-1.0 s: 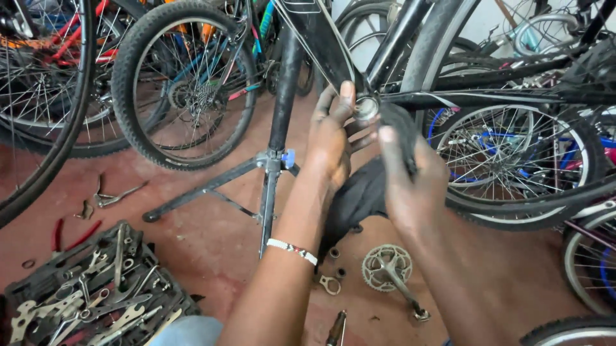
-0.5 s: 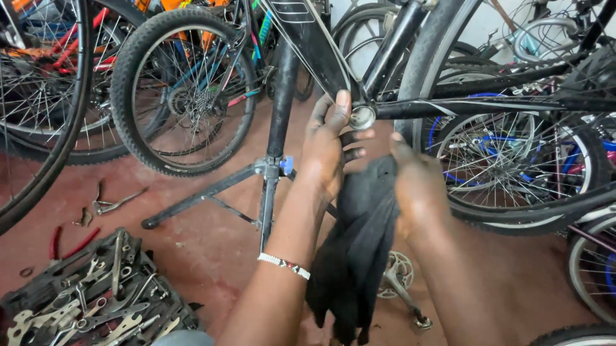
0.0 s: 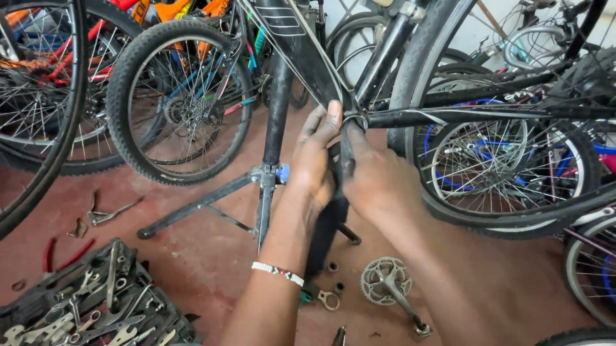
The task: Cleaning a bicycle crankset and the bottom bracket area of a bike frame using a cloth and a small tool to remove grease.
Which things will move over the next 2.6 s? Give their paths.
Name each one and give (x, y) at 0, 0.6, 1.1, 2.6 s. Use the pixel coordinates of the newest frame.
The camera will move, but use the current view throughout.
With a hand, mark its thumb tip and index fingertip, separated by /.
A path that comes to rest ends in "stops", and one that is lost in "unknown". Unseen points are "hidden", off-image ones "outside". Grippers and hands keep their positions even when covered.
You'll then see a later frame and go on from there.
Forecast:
right hand: (353, 161)/(353, 129) (347, 164)/(348, 133) (350, 165)/(352, 133) (363, 145)/(364, 136)

